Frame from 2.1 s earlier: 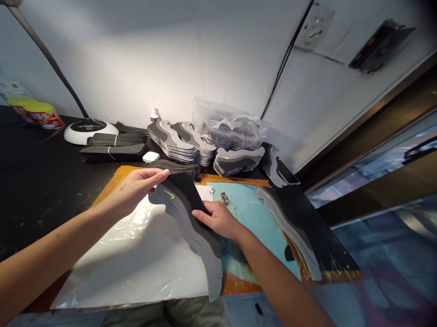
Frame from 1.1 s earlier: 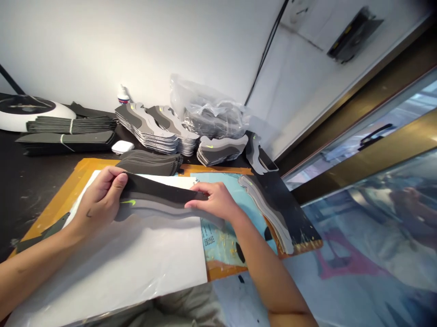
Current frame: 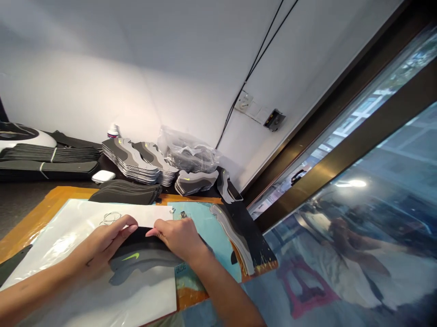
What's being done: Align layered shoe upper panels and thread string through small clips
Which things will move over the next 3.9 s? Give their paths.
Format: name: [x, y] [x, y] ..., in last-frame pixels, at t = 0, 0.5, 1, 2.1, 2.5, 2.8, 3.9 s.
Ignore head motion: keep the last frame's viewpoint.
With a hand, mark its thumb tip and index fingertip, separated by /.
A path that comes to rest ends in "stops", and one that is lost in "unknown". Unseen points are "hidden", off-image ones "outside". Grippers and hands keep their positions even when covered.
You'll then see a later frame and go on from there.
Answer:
black and grey layered shoe upper panel: [154, 252] [186, 244] [190, 244] [198, 238] stops
white elastic string loop: [111, 218] [111, 218] [102, 206] [134, 216] [145, 207] [145, 206] [186, 204]
right hand: [146, 233]/[160, 234] [178, 223]/[185, 230] [178, 213]/[177, 212] [135, 220]/[137, 225] [158, 202]/[156, 207] [148, 208]/[145, 212] [175, 195]/[180, 204]

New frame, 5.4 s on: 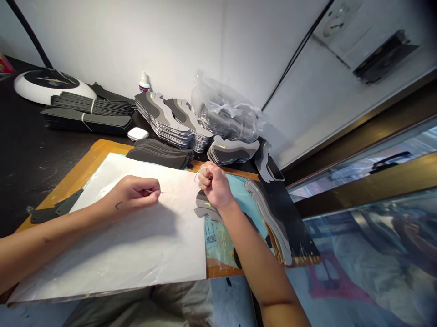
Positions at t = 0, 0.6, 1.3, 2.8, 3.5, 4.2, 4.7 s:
white elastic string loop: [197, 178] [211, 168] [174, 183] hidden [183, 160] [177, 172] [175, 182]
small metal clip: hidden hidden hidden hidden [194, 171] [183, 172] [178, 183]
left hand: [160, 196]/[147, 203] [158, 192]/[147, 200] [165, 195]/[167, 203] [213, 92]/[208, 94] [183, 150]/[189, 148] [182, 174]/[181, 170] [180, 200]/[189, 171]
right hand: [204, 165]/[213, 174] [217, 158]/[225, 168] [176, 180]/[173, 186] [187, 181]/[187, 170] [195, 162]/[191, 163] [183, 177]/[184, 188] [177, 184]/[186, 191]

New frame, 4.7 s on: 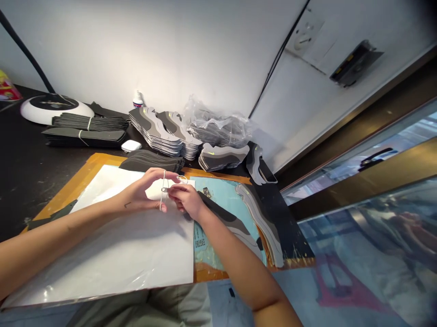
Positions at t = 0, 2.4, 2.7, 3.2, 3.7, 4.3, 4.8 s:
white elastic string loop: [163, 189] [137, 208] [133, 198] [166, 206] [159, 184] [173, 182] [169, 180]
small metal clip: [166, 190] hidden [173, 183] [179, 180] [172, 182] [171, 184] [167, 184]
left hand: [168, 206]/[176, 178] [172, 236]/[188, 199] [170, 210]/[150, 196] [174, 225]/[154, 202] [163, 183]/[157, 184] [175, 187]/[171, 183] [167, 178]/[166, 184]
right hand: [165, 190]/[174, 197] [165, 193]/[176, 201] [177, 186]/[180, 196] [184, 185]/[184, 192] [177, 185]/[184, 197] [174, 185]/[180, 195] [171, 185]/[175, 195]

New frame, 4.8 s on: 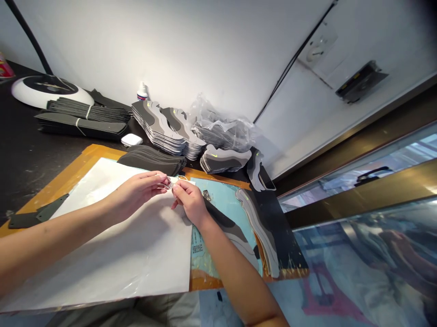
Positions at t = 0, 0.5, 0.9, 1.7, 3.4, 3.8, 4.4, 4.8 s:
white elastic string loop: [171, 181] [164, 177] [164, 187] [161, 210] [147, 199] [127, 206] [109, 211] [147, 222]
small metal clip: [169, 185] [173, 184] [166, 190] [186, 181] [187, 182] [154, 204] [169, 188] [185, 180]
left hand: [170, 178]/[168, 185] [161, 176]/[176, 171] [167, 201]/[178, 176] [166, 235]/[183, 187] [150, 235]/[178, 158] [113, 253]/[178, 163] [109, 289]/[175, 152] [141, 239]/[158, 200]
right hand: [173, 186]/[175, 197] [174, 184]/[177, 198] [165, 192]/[170, 206] [191, 177]/[194, 189] [190, 179]/[188, 191] [156, 204]/[165, 215] [174, 189]/[175, 200] [189, 175]/[185, 186]

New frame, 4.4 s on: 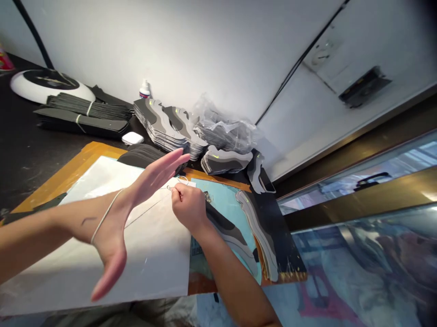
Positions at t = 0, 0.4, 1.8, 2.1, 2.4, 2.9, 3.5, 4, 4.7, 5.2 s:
white elastic string loop: [109, 213] [148, 224] [143, 203] [150, 203] [144, 222] [147, 191] [126, 207] [135, 212] [137, 223] [144, 199]
small metal clip: [170, 188] [187, 181] hidden hidden [182, 180] [181, 181] [170, 194] [178, 188] [187, 181] [184, 186]
left hand: [109, 298]/[179, 154] [142, 242]/[159, 201] [159, 237]/[165, 200] unknown
right hand: [175, 190]/[175, 201] [190, 176]/[186, 187] [178, 196]/[174, 199] [177, 192]/[174, 191] [190, 186]/[186, 187] [187, 179]/[182, 187] [168, 194]/[170, 206] [168, 199]/[166, 206] [193, 177]/[192, 188] [182, 183]/[181, 192]

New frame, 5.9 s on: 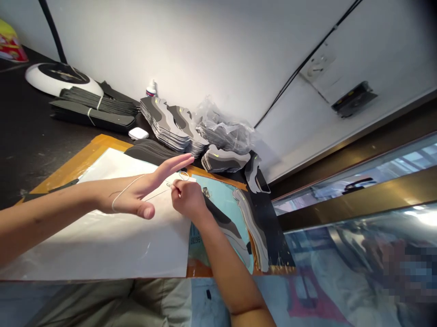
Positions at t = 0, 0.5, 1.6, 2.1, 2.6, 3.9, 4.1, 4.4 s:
white elastic string loop: [125, 193] [147, 205] [133, 212] [146, 187] [143, 184] [160, 183] [154, 172] [144, 171]
small metal clip: [170, 184] [191, 174] hidden [180, 173] [165, 185] [189, 172] [182, 174] [150, 186]
left hand: [152, 213]/[186, 155] [165, 185]/[181, 159] [176, 201]/[188, 167] [161, 165]/[176, 165] unknown
right hand: [172, 189]/[173, 196] [196, 173]/[194, 184] [177, 181]/[176, 188] [181, 174]/[179, 185] [164, 187]/[169, 197] [191, 166]/[189, 175] [181, 173]/[180, 181] [154, 188]/[160, 198]

